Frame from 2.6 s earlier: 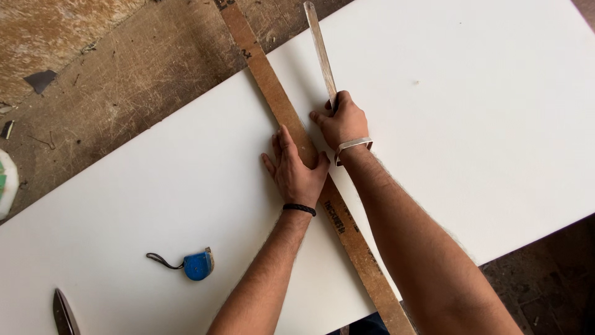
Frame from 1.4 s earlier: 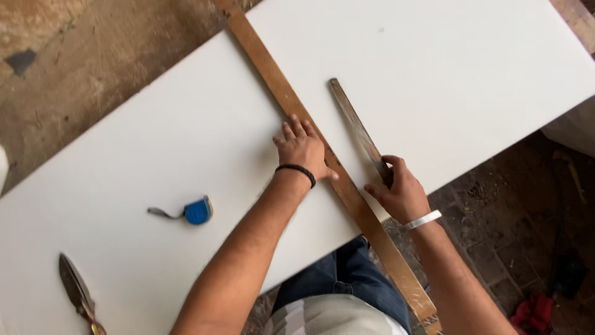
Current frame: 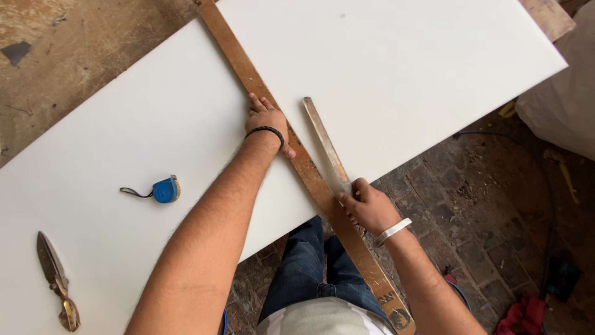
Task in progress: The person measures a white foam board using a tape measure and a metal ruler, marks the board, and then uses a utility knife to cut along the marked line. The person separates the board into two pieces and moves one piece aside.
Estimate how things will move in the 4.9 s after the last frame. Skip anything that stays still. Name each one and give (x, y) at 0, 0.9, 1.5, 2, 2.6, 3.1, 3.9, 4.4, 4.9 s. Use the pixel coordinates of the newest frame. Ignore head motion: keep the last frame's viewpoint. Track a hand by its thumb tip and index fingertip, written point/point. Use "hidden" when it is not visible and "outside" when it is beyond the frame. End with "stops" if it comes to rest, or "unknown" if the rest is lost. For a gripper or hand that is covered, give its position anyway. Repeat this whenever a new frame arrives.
long wooden straightedge: (303, 166) (301, 158) (292, 149) (280, 133) (266, 103) (277, 111) (324, 176) (320, 165) (306, 144)
thin steel blade: (333, 160) (334, 164) (342, 169) (299, 94) (234, 39) (259, 72) (371, 234) (402, 233) (353, 162)
blue tape measure: (165, 190) (165, 190) (165, 190) (165, 190) (165, 190) (165, 190) (165, 190) (165, 190) (182, 197)
left hand: (295, 158)/(263, 96) (296, 156)/(264, 98) (296, 158)/(262, 99) (294, 166)/(262, 104) (292, 167)/(272, 113) (299, 160)/(277, 120) (304, 149)/(272, 101) (309, 177)/(292, 152) (225, 174)/(196, 159)
right hand: (344, 197)/(352, 198) (341, 199)/(346, 198) (360, 207)/(361, 197) (312, 131)/(314, 106) (243, 56)/(236, 39) (268, 87)/(258, 66) (388, 269)/(381, 241) (421, 272)/(426, 254) (368, 193)/(370, 200)

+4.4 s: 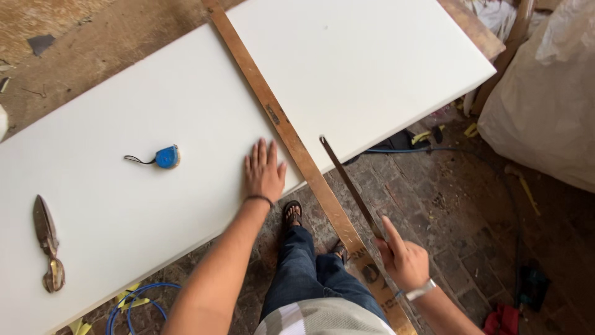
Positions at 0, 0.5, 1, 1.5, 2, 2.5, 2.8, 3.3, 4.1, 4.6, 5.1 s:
long wooden straightedge: (296, 149) (284, 130) (367, 66) (456, 25) (436, 34) (443, 13) stops
thin steel blade: (363, 207) (324, 148) (441, 82) (511, 35) (480, 41) (360, 42) (323, 79) (271, 108) (243, 97) (185, 47) (191, 47)
blue tape measure: (167, 157) (169, 167) (243, 128) (336, 108) (333, 118) (298, 152) (201, 190) (75, 253) (48, 239) (94, 91) (104, 76)
large metal scissors: (48, 244) (48, 244) (48, 244) (48, 244) (48, 244) (48, 244) (48, 244) (56, 245) (64, 224) (116, 87) (124, 74)
left hand: (285, 158)/(272, 137) (211, 154)/(187, 137) (259, 130)/(263, 122) (346, 114)/(350, 107) (341, 126)/(344, 112) (301, 151)/(299, 141) (205, 182)/(199, 180) (102, 234)/(76, 248) (70, 229)/(56, 229) (109, 94)/(104, 87) (120, 82)/(96, 70)
right hand: (378, 242)/(382, 224) (336, 174)/(338, 181) (435, 129)/(435, 133) (516, 73)/(522, 76) (491, 75)/(494, 76) (395, 73)/(389, 72) (348, 117)/(343, 113) (291, 140)/(298, 141) (264, 111)/(272, 114) (199, 58)/(206, 47) (204, 58)/(219, 55)

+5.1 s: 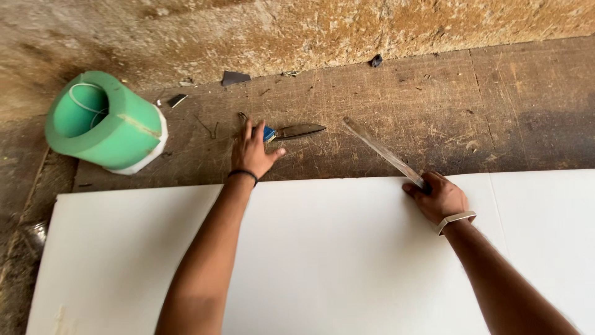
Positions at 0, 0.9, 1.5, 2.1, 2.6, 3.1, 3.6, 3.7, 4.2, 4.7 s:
thin steel blade: (390, 158) hidden (388, 293) (344, 171) (345, 163) (402, 173) (556, 241) outside outside outside
blue tape measure: (267, 134) (251, 115) (241, 102) (241, 102) (241, 99) (340, 171) (559, 321) (545, 317) (444, 310) (439, 310)
large metal scissors: (284, 133) (270, 110) (262, 94) stops
large white foam board: (335, 265) outside (344, 230) (409, 218) stops
left hand: (283, 151)/(261, 123) outside outside (259, 153)/(251, 142) (239, 113)/(235, 96) (344, 173)/(344, 170) (548, 323)/(533, 288) (552, 327)/(517, 299) (441, 303)/(434, 299) (433, 300)/(428, 296)

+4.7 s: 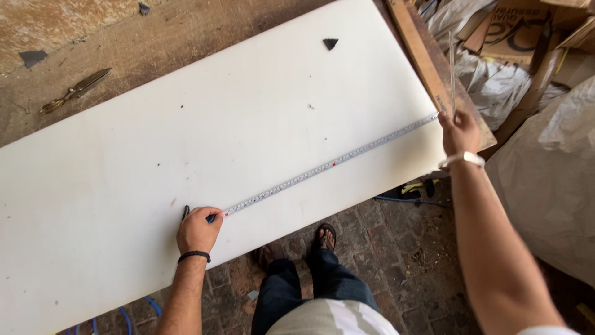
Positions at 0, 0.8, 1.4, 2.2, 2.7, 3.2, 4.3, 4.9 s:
thin steel blade: (453, 84) (283, 224) (284, 231) (282, 243) (281, 246) (280, 243) (284, 249) (284, 244)
right hand: (444, 110)/(449, 107) (296, 243)/(300, 237) (289, 253)/(293, 228) (277, 241)/(276, 216) (276, 243)/(275, 217) (276, 243)/(275, 217) (278, 244)/(279, 219) (280, 245)/(280, 222)

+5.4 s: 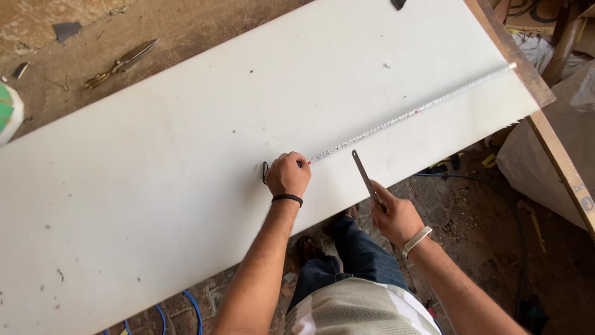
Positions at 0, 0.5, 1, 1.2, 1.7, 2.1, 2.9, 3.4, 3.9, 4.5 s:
thin steel blade: (377, 200) (347, 146) (324, 133) (322, 133) (317, 122) (311, 121) (315, 119) (315, 122) (318, 125) (323, 133)
blue tape measure: (296, 166) (256, 77) (237, 70) (244, 77) (249, 86) stops
left hand: (302, 161)/(303, 164) (261, 77)/(265, 78) (246, 73)/(249, 75) (252, 80)/(252, 81) (259, 85)/(257, 86) stops
right hand: (375, 204)/(374, 180) (336, 140)/(334, 123) (312, 119)/(308, 106) (309, 120)/(306, 106) (306, 112)/(302, 93) (303, 110)/(300, 94) (309, 109)/(306, 94) (308, 110)/(303, 93) (308, 108)/(302, 91) (314, 118)/(307, 100)

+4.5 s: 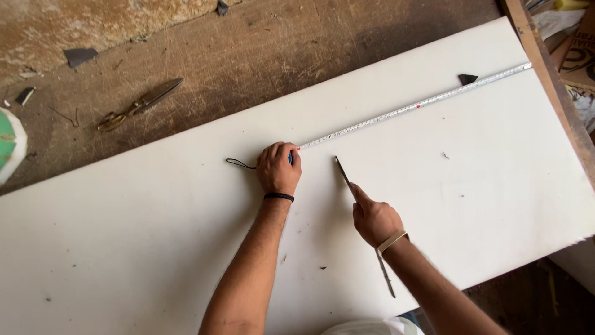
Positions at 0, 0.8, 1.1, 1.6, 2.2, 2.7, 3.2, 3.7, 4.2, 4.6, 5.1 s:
long wooden straightedge: (553, 88) (548, 151) (535, 142) (557, 153) (387, 191) (346, 200) (347, 195) (344, 197) (343, 211) stops
thin steel blade: (366, 223) (557, 182) (535, 161) (565, 178) (409, 246) (368, 265) (364, 265) (369, 264) (387, 217) (351, 133) (357, 137)
blue tape measure: (287, 155) (432, 192) (442, 208) (320, 220) (218, 218) stops
left hand: (292, 147)/(291, 147) (438, 185)/(435, 185) (448, 200)/(445, 203) (326, 213)/(318, 209) (298, 181)/(293, 162) (343, 181)/(320, 149) stops
right hand: (357, 203)/(350, 178) (558, 193)/(564, 188) (531, 181)/(549, 165) (542, 205)/(570, 200) (397, 272)/(417, 258) (361, 280)/(378, 264) (358, 280)/(373, 262) (361, 282)/(376, 261) (364, 225)/(375, 208) (339, 140)/(352, 129) (343, 142)/(356, 131)

